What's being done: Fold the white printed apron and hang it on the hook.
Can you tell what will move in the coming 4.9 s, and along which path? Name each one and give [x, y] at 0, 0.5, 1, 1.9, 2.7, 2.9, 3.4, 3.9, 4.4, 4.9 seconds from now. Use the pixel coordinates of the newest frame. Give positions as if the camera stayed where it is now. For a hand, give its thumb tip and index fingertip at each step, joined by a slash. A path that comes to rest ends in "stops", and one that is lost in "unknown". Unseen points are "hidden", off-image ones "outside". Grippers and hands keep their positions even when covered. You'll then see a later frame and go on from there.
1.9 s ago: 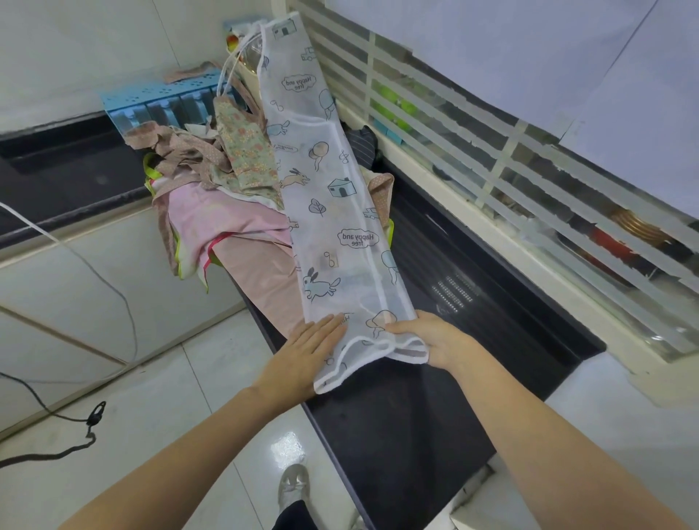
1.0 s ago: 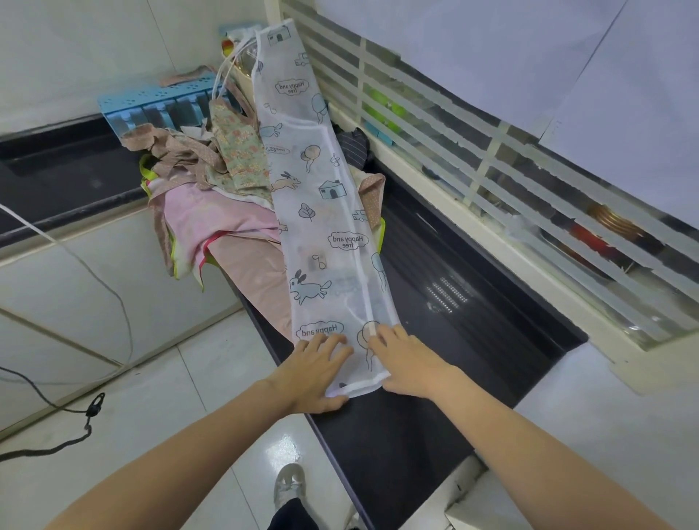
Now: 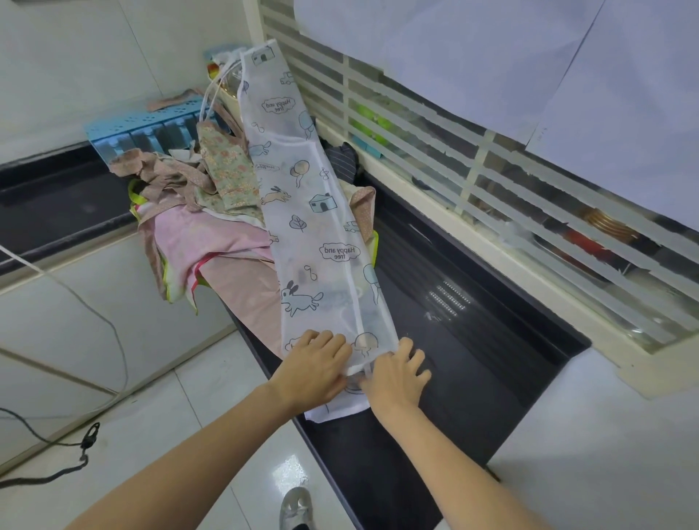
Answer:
left hand: [340, 371]/[332, 366] [336, 399]/[336, 387] [349, 388]/[339, 380] [357, 364]/[374, 334] [325, 331]/[318, 336] [324, 334]/[313, 328] [307, 312]/[299, 321] [312, 316]/[303, 323] [311, 306]/[302, 315] [335, 367]/[326, 363]
right hand: [363, 369]/[383, 361] [385, 397]/[391, 383] [394, 372]/[401, 365] [394, 356]/[395, 342] [406, 372]/[372, 325] [411, 389]/[377, 338] [378, 376]/[333, 356] [323, 403]/[319, 372] [336, 437]/[340, 426] [347, 391]/[354, 337]

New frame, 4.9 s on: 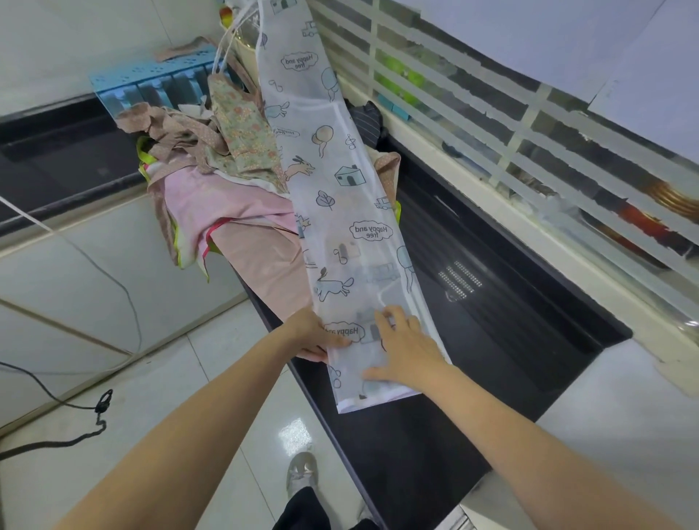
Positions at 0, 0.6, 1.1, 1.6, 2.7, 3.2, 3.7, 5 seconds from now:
left hand: [351, 344]/[341, 340] [338, 330]/[331, 330] [335, 306]/[324, 308] [353, 322]/[349, 289] [314, 350]/[324, 322] [327, 364]/[325, 357] [315, 332]/[293, 348] [361, 352]/[367, 316]
right hand: [362, 370]/[372, 314] [359, 374]/[374, 305] [360, 372]/[376, 302] [360, 369]/[375, 297] [460, 338]/[402, 307] [411, 312]/[426, 328] [394, 315]/[413, 331] [407, 314]/[409, 309]

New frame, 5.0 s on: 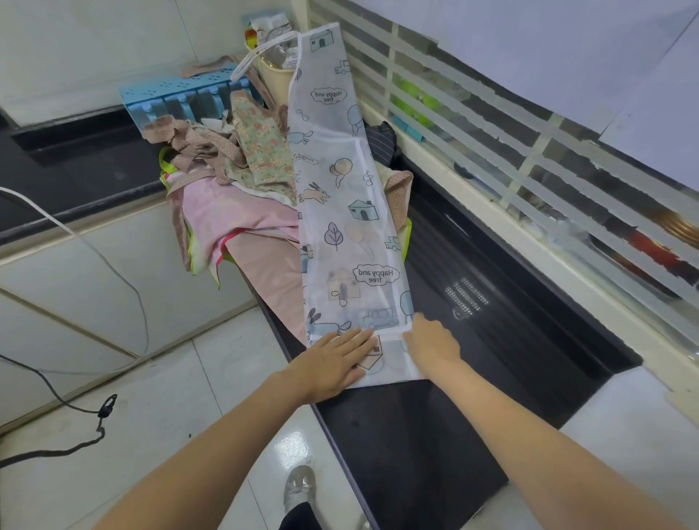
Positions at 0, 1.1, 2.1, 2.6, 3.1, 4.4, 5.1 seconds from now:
white printed apron: [348, 226] [341, 199] [340, 200] [337, 202] [336, 205] [331, 207] [330, 204]
left hand: [370, 367]/[376, 330] [307, 300]/[321, 322] [309, 268]/[306, 282] [306, 265]/[304, 273] [311, 259]/[301, 265] [330, 272]/[314, 241] [332, 317]/[344, 287]
right hand: [416, 331]/[418, 326] [388, 312]/[402, 306] [394, 322]/[393, 284] [363, 306]/[343, 268] [363, 306]/[339, 268] [354, 293]/[361, 276] [357, 340]/[358, 308]

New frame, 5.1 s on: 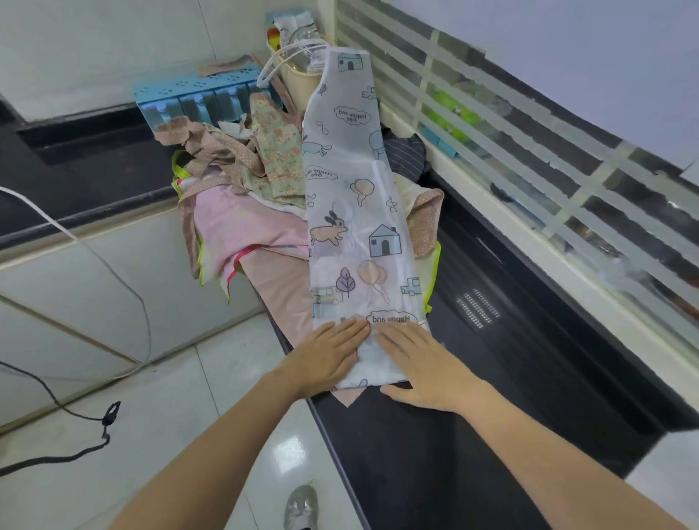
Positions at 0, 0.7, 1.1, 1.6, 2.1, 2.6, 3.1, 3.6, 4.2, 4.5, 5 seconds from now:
white printed apron: [358, 226] [355, 201] [357, 204] [355, 202] [355, 193] [365, 250] [365, 257] [365, 255] [367, 251] [366, 252] [365, 230]
left hand: [358, 356]/[370, 318] [331, 320]/[330, 324] [316, 308]/[297, 321] [362, 341]/[371, 298] [344, 268]/[333, 260] [311, 308]/[302, 305] [309, 319]/[302, 302] [324, 302]/[314, 283] [349, 346]/[350, 305] [344, 346]/[336, 326] [310, 273]/[319, 295]
right hand: [382, 380]/[383, 339] [392, 310]/[411, 306] [406, 286]/[412, 301] [378, 305]/[390, 270] [389, 305]/[368, 282] [374, 345]/[401, 336] [366, 353]/[396, 336] [358, 347]/[389, 328] [366, 310]/[384, 324] [359, 357]/[374, 331] [390, 301]/[394, 299]

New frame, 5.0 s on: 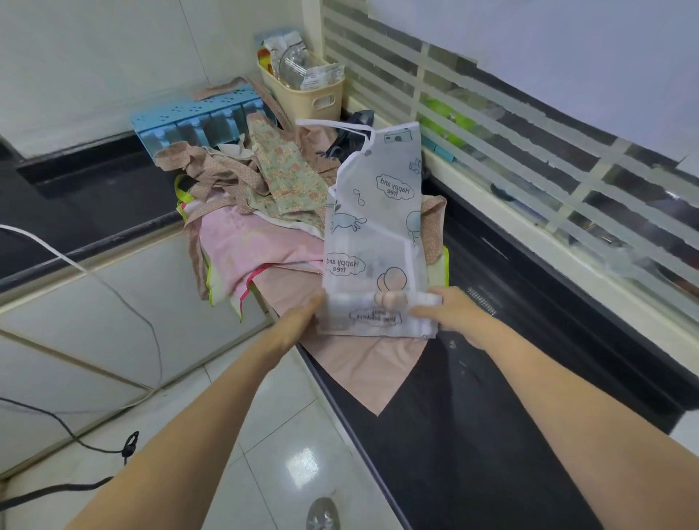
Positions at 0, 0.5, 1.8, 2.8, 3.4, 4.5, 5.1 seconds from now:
white printed apron: [376, 240] [371, 244] [372, 239] [371, 220] [371, 220] [370, 233] [377, 231]
left hand: [328, 287]/[335, 307] [324, 294]/[314, 280] [303, 251]/[304, 252] [327, 186]/[342, 223] [335, 194]/[324, 205] [363, 215]/[364, 208] [375, 216]/[381, 214]
right hand: [407, 308]/[409, 305] [411, 286]/[426, 305] [366, 278]/[395, 278] [371, 230]/[392, 238] [361, 254]/[361, 227] [366, 224]/[390, 222] [376, 185]/[383, 183]

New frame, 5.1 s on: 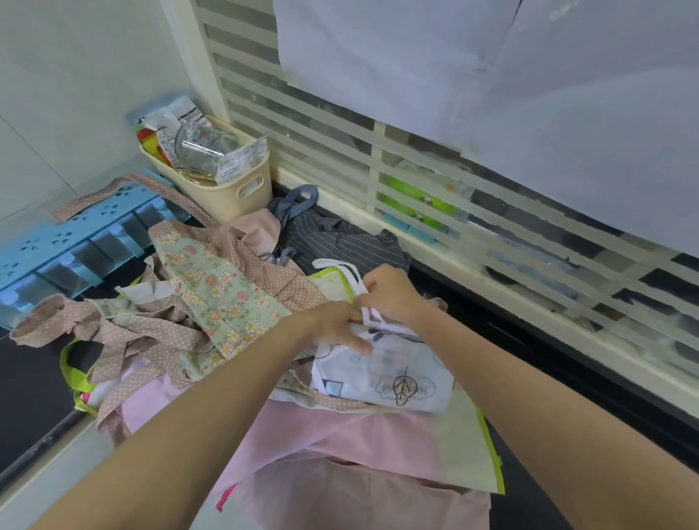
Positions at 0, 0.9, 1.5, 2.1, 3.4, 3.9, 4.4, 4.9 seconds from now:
white printed apron: [382, 369] [377, 281] [379, 210] [381, 226] [401, 253] [399, 303] [418, 307] [436, 232]
left hand: [374, 351]/[373, 334] [372, 249]/[389, 263] [337, 192]/[361, 200] [366, 234]/[376, 199] [388, 180]/[388, 205] [409, 257]/[409, 261] [449, 264]/[445, 267] [461, 247]/[451, 236]
right hand: [359, 303]/[372, 305] [370, 262]/[347, 288] [477, 255]/[475, 245] [517, 192]/[534, 147] [445, 193]/[433, 151] [430, 242]/[423, 221] [425, 266]/[462, 264] [452, 158]/[442, 195]

